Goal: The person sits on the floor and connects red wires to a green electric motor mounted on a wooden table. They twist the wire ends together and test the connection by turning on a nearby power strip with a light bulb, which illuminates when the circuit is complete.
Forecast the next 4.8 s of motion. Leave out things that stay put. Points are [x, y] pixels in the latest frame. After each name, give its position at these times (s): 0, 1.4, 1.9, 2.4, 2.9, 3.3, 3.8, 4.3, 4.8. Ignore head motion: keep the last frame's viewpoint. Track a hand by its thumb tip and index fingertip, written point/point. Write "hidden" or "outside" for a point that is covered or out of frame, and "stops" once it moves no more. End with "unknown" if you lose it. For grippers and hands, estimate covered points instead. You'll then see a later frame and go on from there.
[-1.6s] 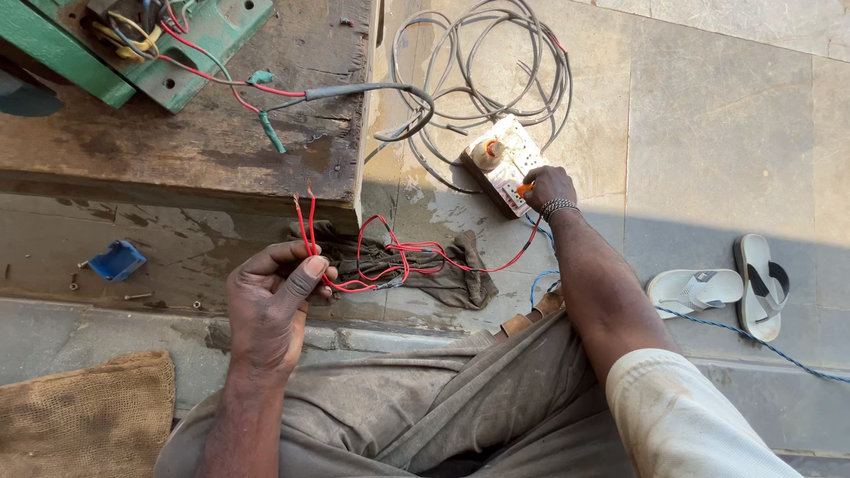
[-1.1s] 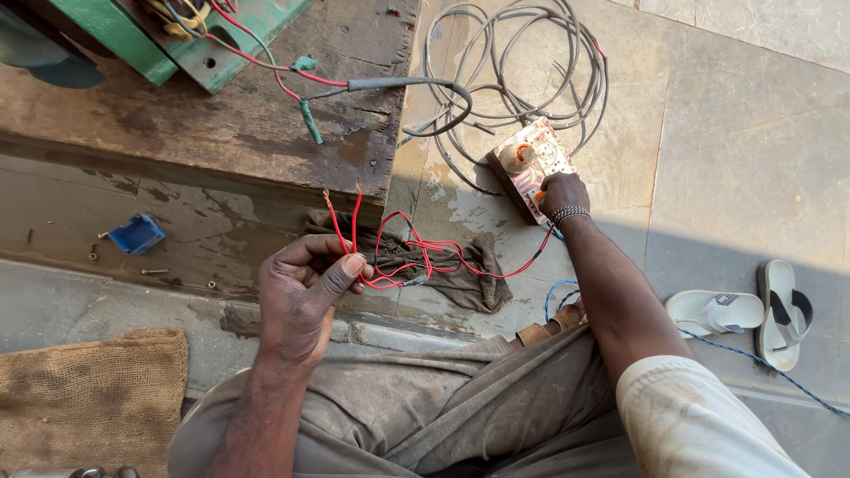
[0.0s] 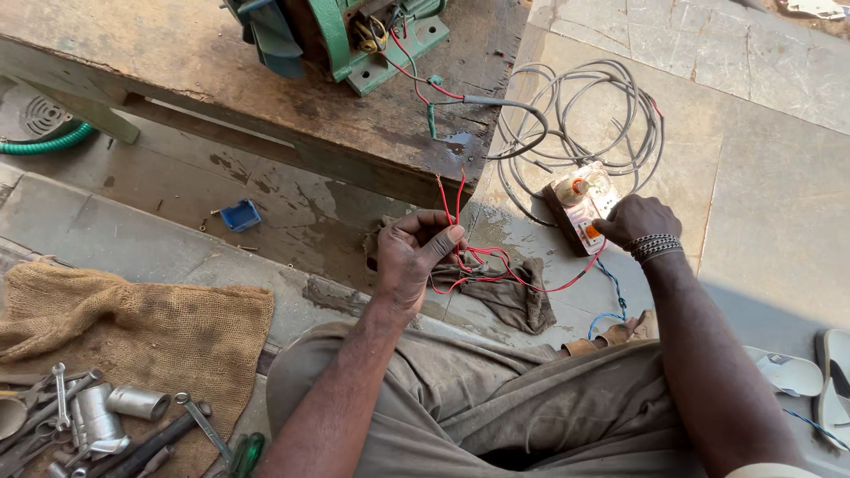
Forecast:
red test wires with orange plug: [473, 263] [490, 273] [490, 273] [490, 275] [490, 244] stops
left hand: [456, 231]/[454, 221] [489, 249]/[485, 239] [493, 254]/[489, 236] [489, 254]/[489, 231] [473, 245]/[473, 225] stops
right hand: [598, 228]/[620, 235] [500, 248]/[494, 239] [496, 248]/[497, 243] [498, 246]/[495, 239] [611, 195]/[605, 158] [596, 207]/[597, 152] [588, 202]/[598, 146] [586, 197]/[595, 144] [599, 194]/[602, 144]

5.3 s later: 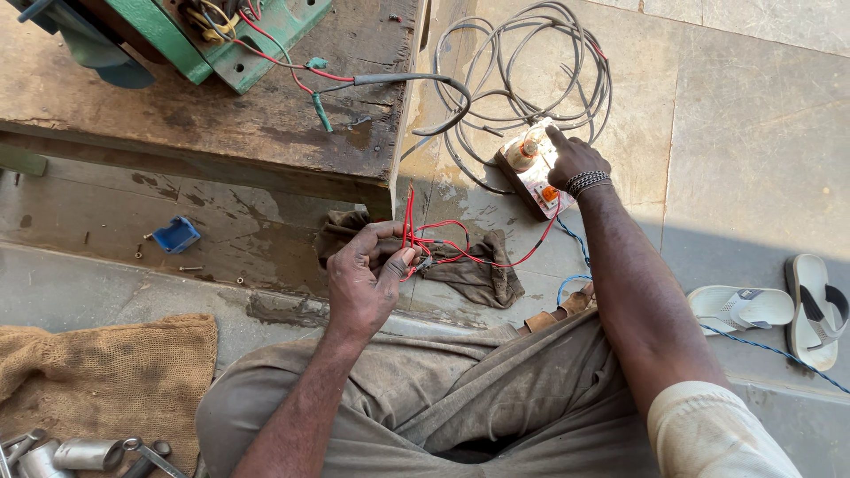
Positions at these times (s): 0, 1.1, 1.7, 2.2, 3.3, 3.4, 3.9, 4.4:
red test wires with orange plug: [420, 247] [422, 243] [449, 217] [449, 229] [450, 233] [449, 234] [445, 235] [441, 236]
power strip with light bulb: [537, 167] [537, 167] [563, 154] [586, 194] [593, 206] stops
left hand: [409, 250]/[407, 228] [401, 258]/[398, 237] [405, 265]/[400, 243] [410, 280]/[408, 258] [419, 271]/[415, 248] stops
right hand: [565, 174]/[550, 125] [587, 196]/[592, 156] [548, 233]/[592, 178] [565, 261]/[620, 219] [583, 188]/[590, 161] stops

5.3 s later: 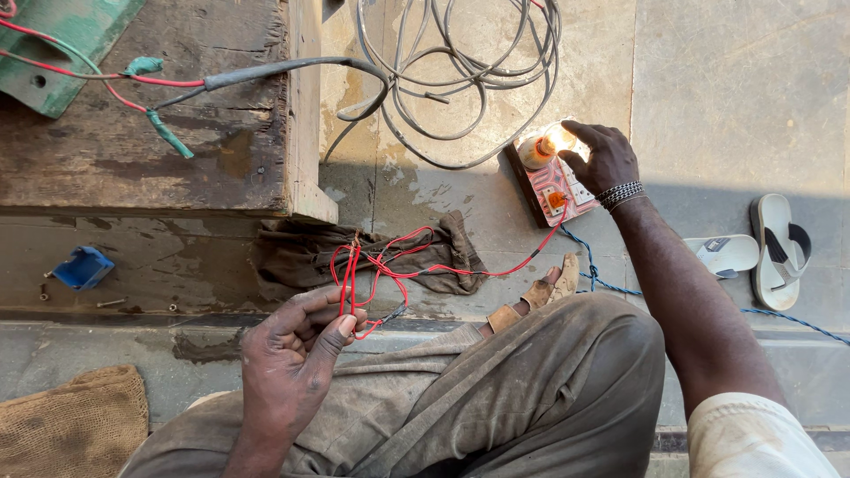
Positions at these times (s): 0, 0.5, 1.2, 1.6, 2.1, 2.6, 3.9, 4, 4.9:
red test wires with orange plug: [380, 267] [375, 273] [314, 381] [285, 313] [222, 280] [204, 277] [203, 279] [194, 283] [187, 301]
left hand: [349, 321]/[345, 289] [352, 323]/[348, 293] [277, 324]/[267, 296] [110, 210]/[101, 183] outside [51, 167]/[31, 136] [47, 152]/[25, 119] [43, 149]/[18, 119] [28, 151]/[6, 117]
right hand: [560, 154]/[566, 123] [583, 147]/[594, 122] [303, 340]/[308, 306] [245, 213]/[254, 182] [201, 118]/[205, 80] [144, 168]/[138, 138] [87, 152]/[89, 136] [74, 159]/[73, 143] [42, 143]/[36, 126]

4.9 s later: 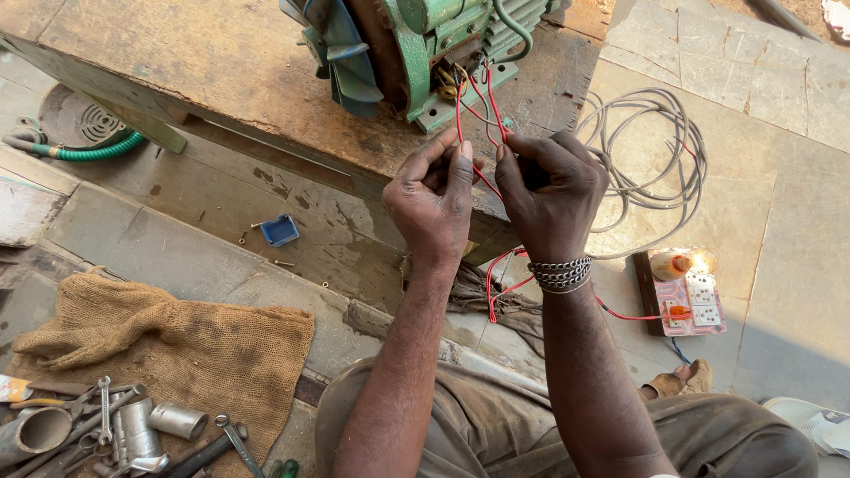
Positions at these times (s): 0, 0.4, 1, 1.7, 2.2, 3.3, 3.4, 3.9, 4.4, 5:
red test wires with orange plug: [507, 252] [511, 253] [518, 254] [518, 253] [519, 256] [532, 253] [532, 253] [530, 254] [531, 255] [516, 251]
left hand: [463, 150]/[455, 131] [464, 149]/[454, 130] [464, 148]/[456, 130] [464, 149]/[457, 130] [465, 148]/[457, 131] [471, 165]/[459, 139] [472, 165]/[459, 136] [468, 162]/[457, 133] [468, 162]/[456, 135] [449, 181]/[433, 152]
right hand: [504, 149]/[508, 141] [507, 149]/[512, 145] [510, 152]/[515, 144] [513, 155]/[518, 151] [517, 160]/[520, 150] [535, 176]/[538, 166] [533, 172]/[536, 162] [528, 166]/[532, 158] [524, 162]/[529, 154] [519, 176]/[523, 169]

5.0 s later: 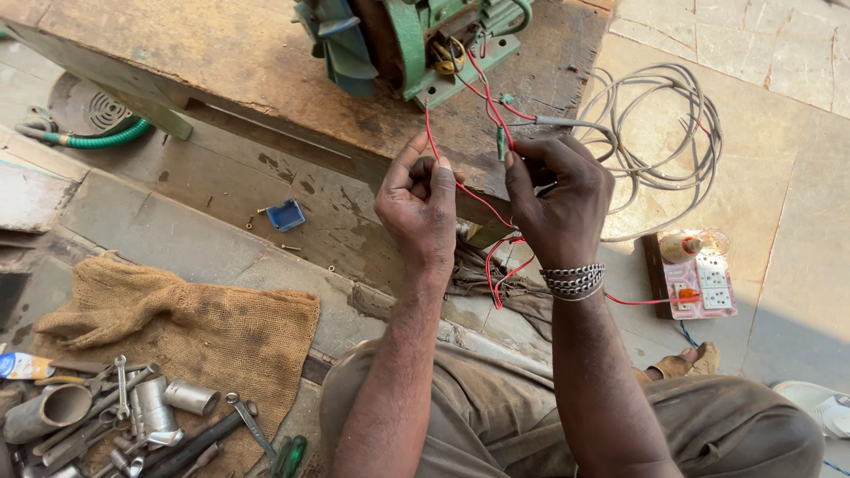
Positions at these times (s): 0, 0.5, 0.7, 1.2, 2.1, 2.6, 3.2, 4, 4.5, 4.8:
red test wires with orange plug: [510, 231] [433, 217] [425, 205] [426, 202] [429, 203] [435, 206] [440, 205] [438, 205] [429, 203] [423, 209]
left hand: [443, 161]/[427, 132] [312, 119]/[304, 98] [313, 101]/[309, 85] [310, 97]/[304, 81] [315, 98]/[311, 82] [320, 99]/[311, 81] [320, 99]/[312, 79] [318, 98]/[309, 80] [317, 97]/[309, 79] [324, 101]/[315, 80]
right hand: [512, 154]/[517, 147] [505, 167]/[506, 162] [498, 156]/[504, 139] [507, 143]/[514, 118] [499, 141]/[504, 107] [498, 142]/[502, 108] [504, 143]/[510, 106] [504, 142]/[509, 105] [501, 141]/[507, 104] [504, 145]/[506, 112]

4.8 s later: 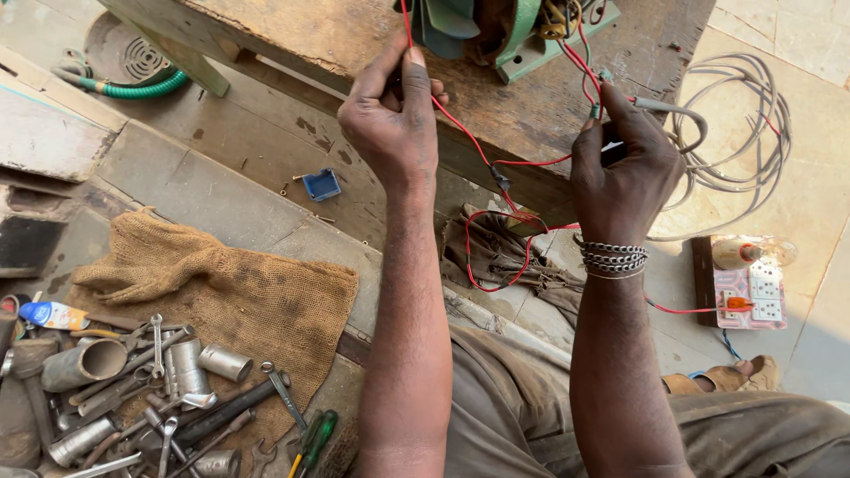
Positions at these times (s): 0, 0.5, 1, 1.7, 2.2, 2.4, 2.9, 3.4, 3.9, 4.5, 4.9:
red test wires with orange plug: [502, 182] [493, 181] [499, 185] [497, 182] [514, 178] [510, 180] [516, 175] [523, 172] [517, 173] [515, 170] [506, 176]
right hand: [598, 120]/[607, 83] [595, 127]/[602, 92] [598, 120]/[612, 85] [592, 121]/[603, 83] [615, 122]/[637, 82] [598, 111]/[614, 64] [599, 109]/[617, 63] [615, 108]/[640, 64] [605, 100]/[624, 53] [601, 97]/[619, 50] [581, 103]/[598, 52]

